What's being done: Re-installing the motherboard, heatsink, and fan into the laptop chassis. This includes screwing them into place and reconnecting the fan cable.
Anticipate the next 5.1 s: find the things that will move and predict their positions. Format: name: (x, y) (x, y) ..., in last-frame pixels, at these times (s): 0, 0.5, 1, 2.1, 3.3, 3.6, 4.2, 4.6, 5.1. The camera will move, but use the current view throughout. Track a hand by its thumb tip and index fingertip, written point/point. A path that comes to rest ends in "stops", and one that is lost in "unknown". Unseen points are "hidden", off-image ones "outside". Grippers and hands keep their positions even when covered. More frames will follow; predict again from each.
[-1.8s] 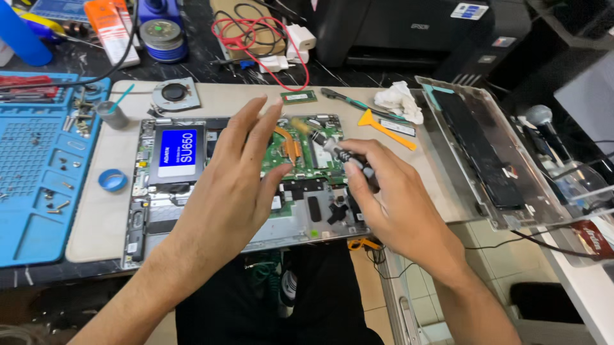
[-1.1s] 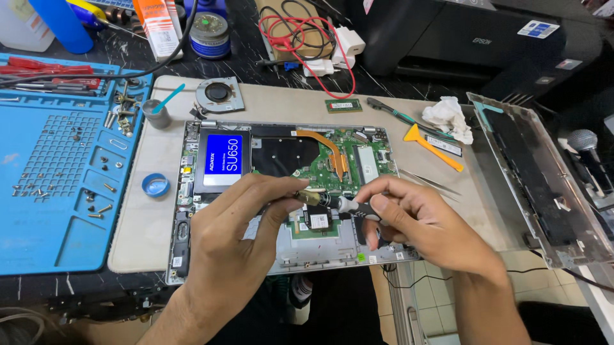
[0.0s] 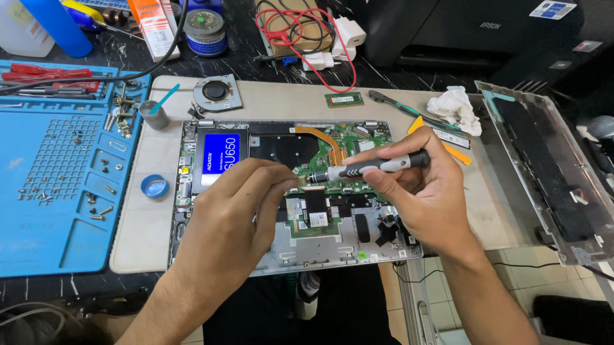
grey and black precision screwdriver: (363, 169) (370, 171) (370, 177) (365, 161) (422, 136) (407, 144) (209, 126) (171, 123) (186, 130)
left hand: (283, 182)/(289, 179) (274, 183)/(296, 180) (297, 191)/(306, 188) (284, 190)/(278, 156) (299, 140)/(304, 120) (257, 148)/(259, 128) (33, 121)/(40, 110) (59, 128)/(80, 128) (48, 131)/(74, 119)
right hand: (366, 171)/(387, 160) (371, 172)/(397, 163) (372, 179)/(396, 170) (365, 156)/(386, 141) (433, 127)/(453, 116) (420, 132)/(438, 130) (214, 131)/(238, 116) (177, 128)/(193, 107) (191, 133)/(211, 111)

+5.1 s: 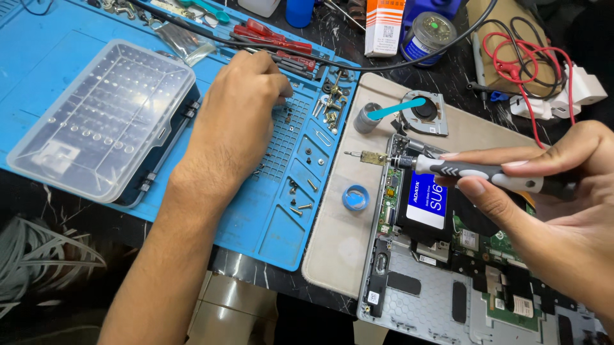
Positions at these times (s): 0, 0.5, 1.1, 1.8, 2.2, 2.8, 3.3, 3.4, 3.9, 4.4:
grey and black precision screwdriver: (460, 170) (459, 165) (443, 154) (387, 110) (373, 101) (365, 100) (366, 98) (367, 99) (357, 104) (366, 105)
left hand: (258, 98)/(282, 93) (284, 109)/(285, 114) (291, 111)/(279, 116) (284, 98)/(283, 103) (277, 98)/(287, 95) (257, 99)/(287, 97) (260, 105)/(280, 106) (260, 98)/(282, 102) (257, 95)/(280, 90) (260, 99)/(283, 88)
right hand: (467, 175)/(525, 168) (463, 173)/(515, 168) (440, 161)/(494, 155) (381, 113)/(420, 106) (370, 105)/(391, 94) (363, 113)/(355, 94) (367, 111)/(360, 89) (366, 112)/(358, 90) (358, 120)/(347, 93) (366, 117)/(358, 91)

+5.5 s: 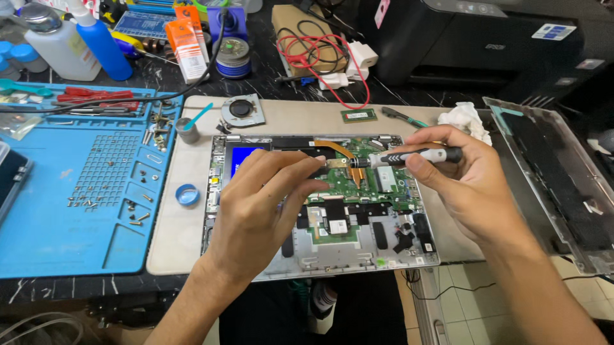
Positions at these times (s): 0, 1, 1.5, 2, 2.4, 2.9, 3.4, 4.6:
grey and black precision screwdriver: (395, 158) (395, 173) (393, 174) (393, 175) (391, 176) (403, 171) (399, 176) (428, 158)
left hand: (322, 182)/(320, 163) (337, 172)/(347, 177) (324, 175)/(338, 169) (337, 181)/(342, 179) (324, 182)/(341, 180) (321, 182)/(317, 182) (316, 183)/(312, 178) (354, 197)/(346, 156)
right hand: (407, 159)/(410, 143) (398, 177)/(400, 163) (394, 177)/(397, 163) (393, 178)/(395, 164) (396, 178)/(396, 164) (417, 173)/(417, 156) (413, 179)/(414, 160) (446, 162)/(451, 136)

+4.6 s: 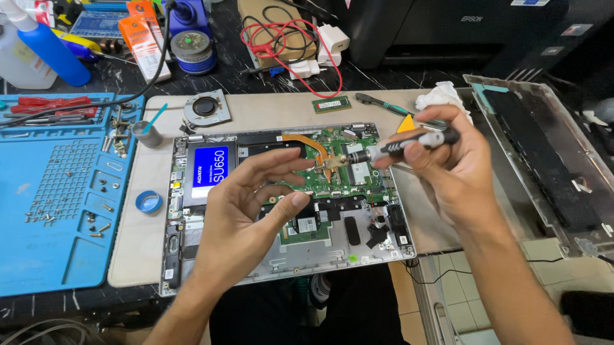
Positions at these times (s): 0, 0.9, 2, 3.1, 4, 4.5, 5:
grey and black precision screwdriver: (393, 148) (387, 127) (370, 142) (360, 139) (361, 142) (361, 143) (359, 147)
left hand: (307, 196)/(300, 152) (279, 140)/(290, 135) (276, 140)/(292, 141) stops
right hand: (409, 151)/(417, 122) (378, 126)/(393, 81) (361, 159)/(357, 133) (337, 154)/(355, 123) (334, 152)/(367, 133) (339, 159)/(356, 133) (354, 158)/(353, 136)

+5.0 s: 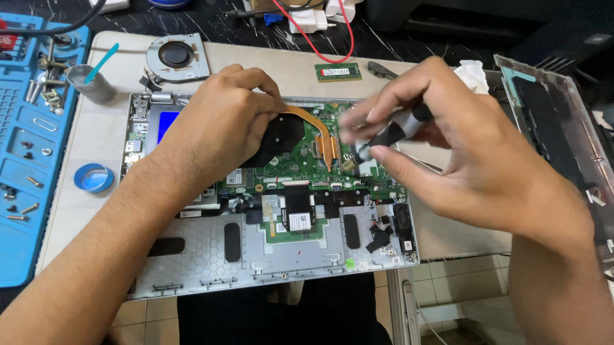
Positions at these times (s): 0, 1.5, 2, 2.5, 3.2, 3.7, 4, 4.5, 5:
grey and black precision screwdriver: (386, 138) (382, 150) (383, 140) (485, 153) (469, 162) (435, 151) (433, 161) (433, 167) (434, 172)
left hand: (267, 111)/(290, 112) (268, 110)/(286, 112) (266, 111)/(283, 110) (367, 170)/(362, 122) (372, 193)/(386, 183) (339, 176)/(356, 183) (312, 153)/(307, 140) (320, 161)/(310, 136) (326, 179)/(317, 153)
right hand: (376, 151)/(382, 123) (368, 163)/(367, 148) (357, 155)/(388, 126) (459, 144)/(541, 130) (456, 138)/(501, 146) (438, 148)/(470, 138) (446, 163)/(481, 153) (442, 169)/(492, 167) (450, 182)/(498, 175)

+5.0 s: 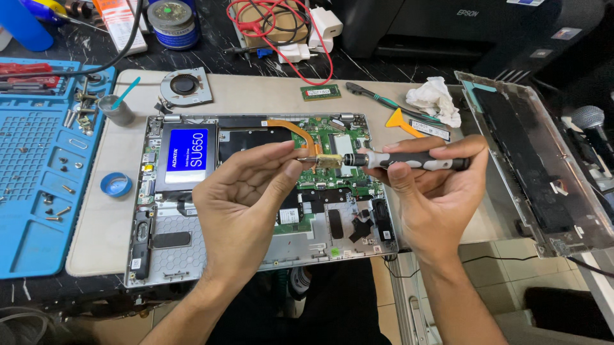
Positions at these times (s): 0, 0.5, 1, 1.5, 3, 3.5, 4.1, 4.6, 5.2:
grey and black precision screwdriver: (389, 160) (386, 82) (366, 87) (350, 89) (339, 90) stops
left hand: (300, 168)/(293, 149) (268, 131)/(281, 128) (250, 128)/(270, 125) (236, 142)/(253, 137) (237, 139)/(271, 126) (243, 134)/(253, 135) stops
right hand: (399, 165)/(440, 159) (373, 82)/(410, 16) (346, 95)/(374, 34) (331, 102)/(347, 62) (351, 83)/(337, 73) (335, 102)/(326, 79) (337, 104)/(339, 67) (320, 106)/(332, 73) (319, 93)/(338, 69)

